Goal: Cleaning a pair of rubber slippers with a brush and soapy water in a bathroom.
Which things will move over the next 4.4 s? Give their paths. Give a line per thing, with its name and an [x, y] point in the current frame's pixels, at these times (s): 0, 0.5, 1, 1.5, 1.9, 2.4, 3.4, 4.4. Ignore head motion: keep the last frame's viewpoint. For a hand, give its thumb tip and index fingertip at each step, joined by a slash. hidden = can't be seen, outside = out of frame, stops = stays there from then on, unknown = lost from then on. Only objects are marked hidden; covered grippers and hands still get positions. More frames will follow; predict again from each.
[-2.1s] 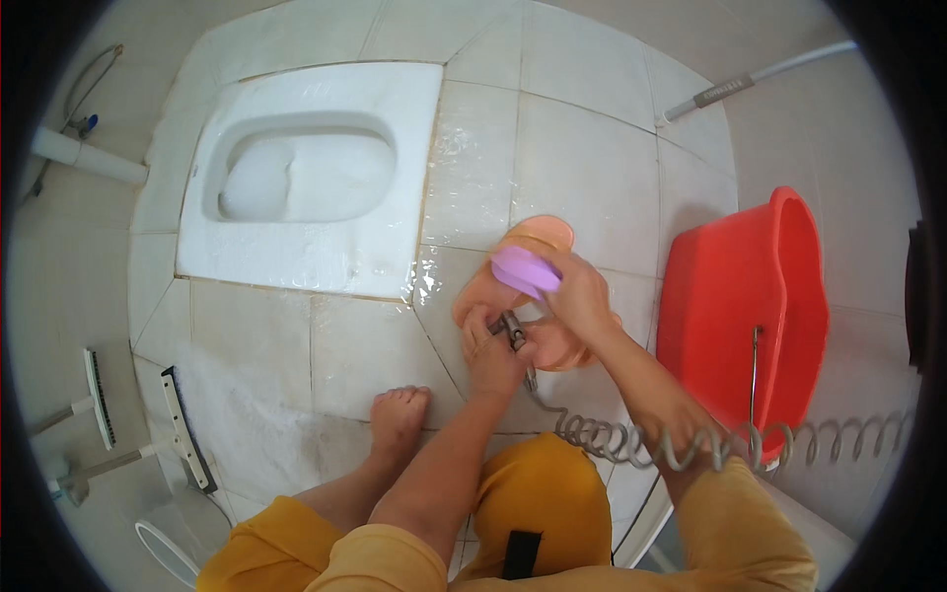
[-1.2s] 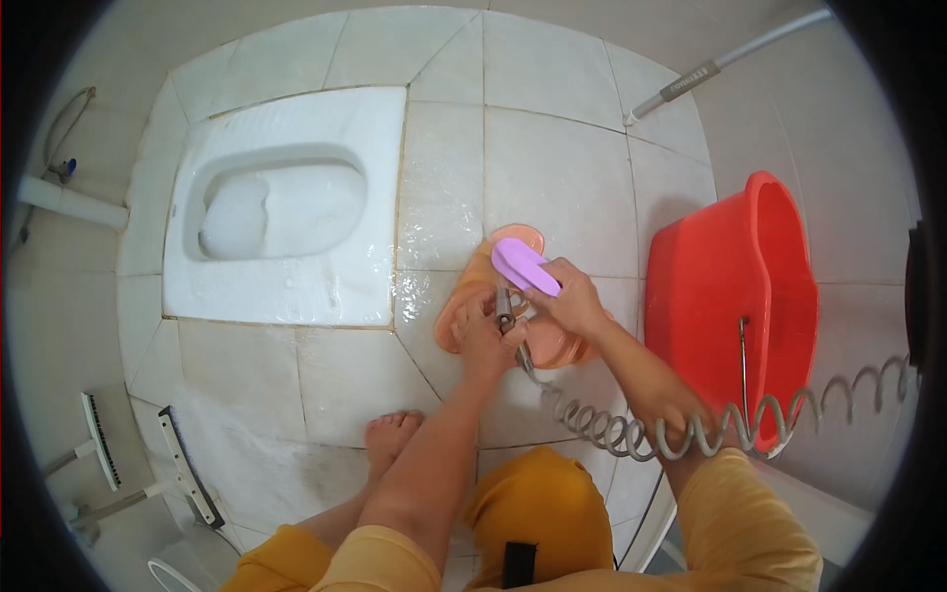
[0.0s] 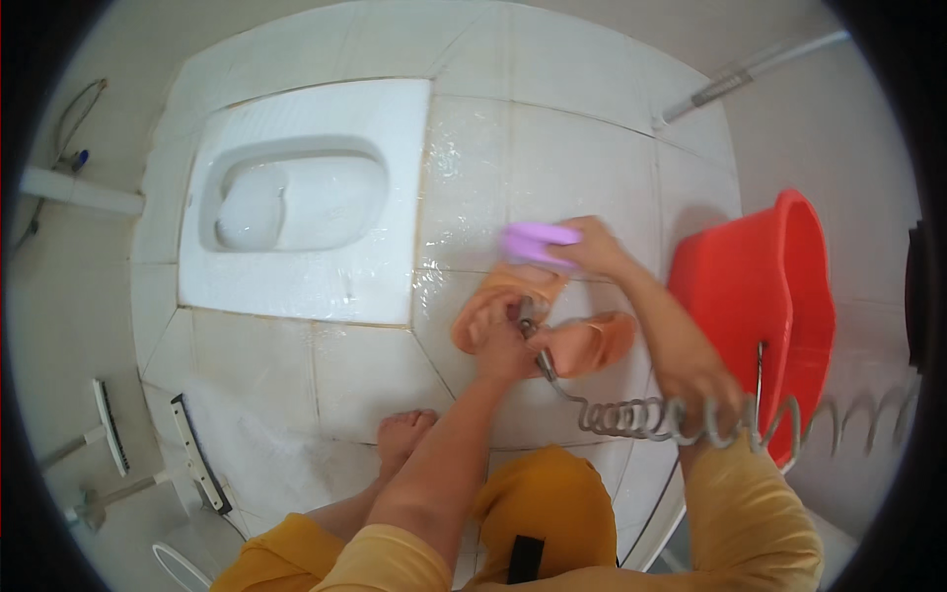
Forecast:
purple scrub brush: [539, 244] [512, 266] [559, 272] [609, 275] [626, 250] [611, 258] [600, 283] [580, 354]
metal sprayer with coiled hose: [534, 336] [537, 337] [540, 337] [542, 339] [546, 334] [544, 338] [546, 384] [542, 364]
orange rubber slipper: [506, 295] [503, 296] [510, 289] [520, 290] [524, 286] [528, 286] [505, 280] [505, 280]
orange rubber slipper: [583, 346] [583, 346] [583, 346] [583, 346] [583, 346] [583, 346] [553, 334] [549, 316]
left hand: [547, 332]/[516, 304] [550, 333]/[519, 306] [549, 334]/[519, 301] [552, 330]/[530, 309] [556, 333]/[533, 306] [553, 328]/[521, 297] [559, 383]/[546, 347] [558, 372]/[535, 337]
right hand: [547, 252]/[545, 240] [539, 272]/[539, 259] [564, 292]/[562, 280] [600, 282]/[598, 274] [625, 259]/[619, 251] [602, 265]/[604, 251] [593, 311]/[605, 288] [590, 365]/[595, 343]

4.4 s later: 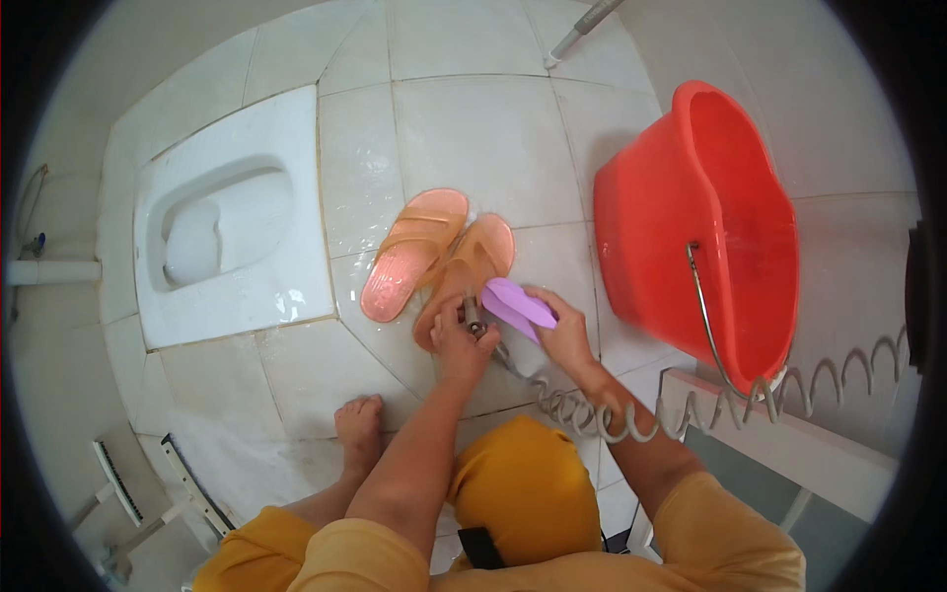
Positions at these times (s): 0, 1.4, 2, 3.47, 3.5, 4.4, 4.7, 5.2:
purple scrub brush: [519, 308] [521, 251] [583, 319] [590, 313] stops
metal sprayer with coiled hose: [479, 326] [487, 327] [492, 331] [466, 296] [476, 297] [462, 471] [513, 510] [531, 477]
left hand: [497, 330]/[466, 301] [504, 333]/[475, 304] [505, 327]/[473, 298] [489, 296]/[488, 305] [498, 293]/[496, 301] [375, 420]/[359, 393] [365, 436]/[374, 397] [379, 401]/[375, 404]
right hand: [530, 317]/[529, 293] [521, 276]/[532, 258] [588, 350]/[604, 333] [468, 293]/[464, 268] [476, 308]/[479, 269] [464, 478]/[451, 484] [512, 499]/[501, 514] [545, 451]/[515, 477]

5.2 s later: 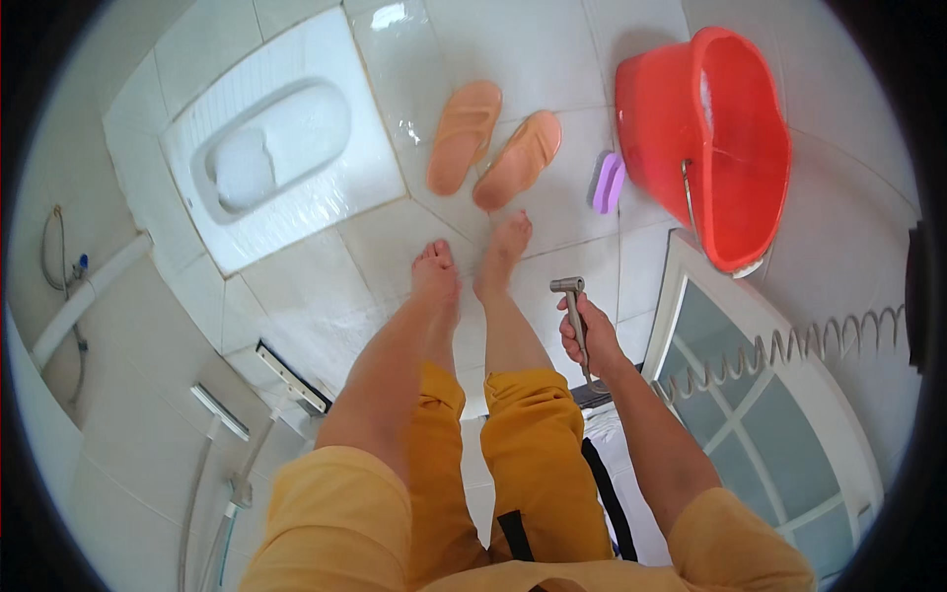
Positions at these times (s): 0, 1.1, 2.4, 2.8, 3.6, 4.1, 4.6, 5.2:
purple scrub brush: [608, 184] [608, 184] [605, 150] [603, 129] [630, 87] [701, 354] [527, 443] [461, 473]
metal sprayer with coiled hose: [573, 311] [639, 207] [655, 242] [682, 237] [589, 183] [588, 150] [627, 138] [800, 251]
left hand: [453, 260]/[449, 262] [557, 173]/[557, 190] [677, 249]/[666, 252] [704, 257]/[695, 256] [585, 135]/[593, 164] [616, 95]/[591, 111] [679, 106]/[638, 114] [834, 239]/[822, 236]
right hand: [582, 293]/[561, 311] [645, 203]/[623, 209] [638, 148]/[610, 138] [642, 110]/[608, 106] [643, 141]/[645, 119] [692, 385]/[689, 361] [528, 444]/[518, 440] [456, 474]/[452, 476]

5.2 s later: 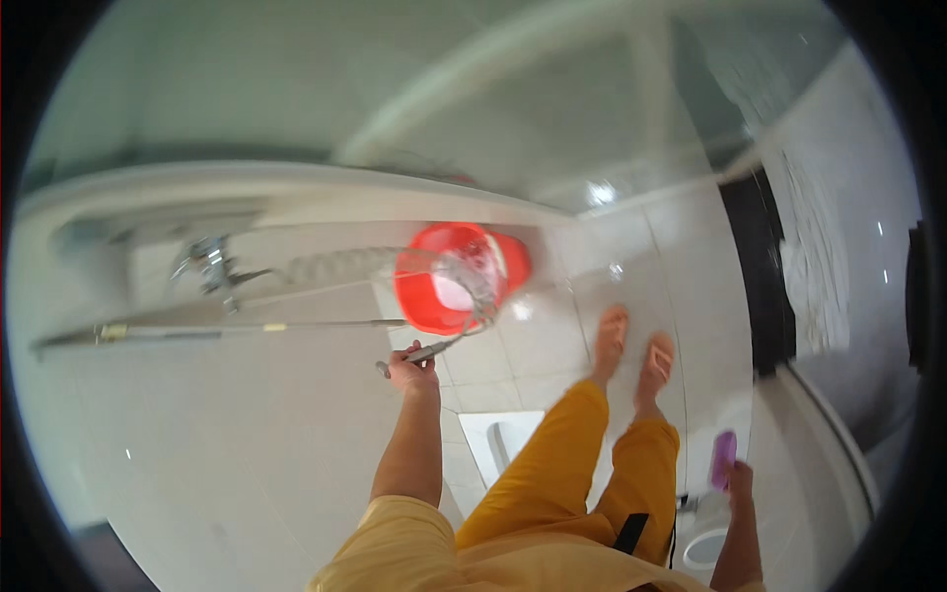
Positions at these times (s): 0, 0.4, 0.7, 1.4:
purple scrub brush: [724, 460] [772, 433] [815, 432] [844, 487]
metal sprayer with coiled hose: [414, 357] [234, 315] [247, 267] [227, 277]
left hand: [395, 348]/[401, 350] [248, 323]/[213, 302] [257, 285]/[239, 271] [239, 275]/[238, 278]
right hand: [725, 464]/[722, 469] [772, 444]/[771, 449] [817, 438]/[815, 441] [845, 496]/[838, 504]

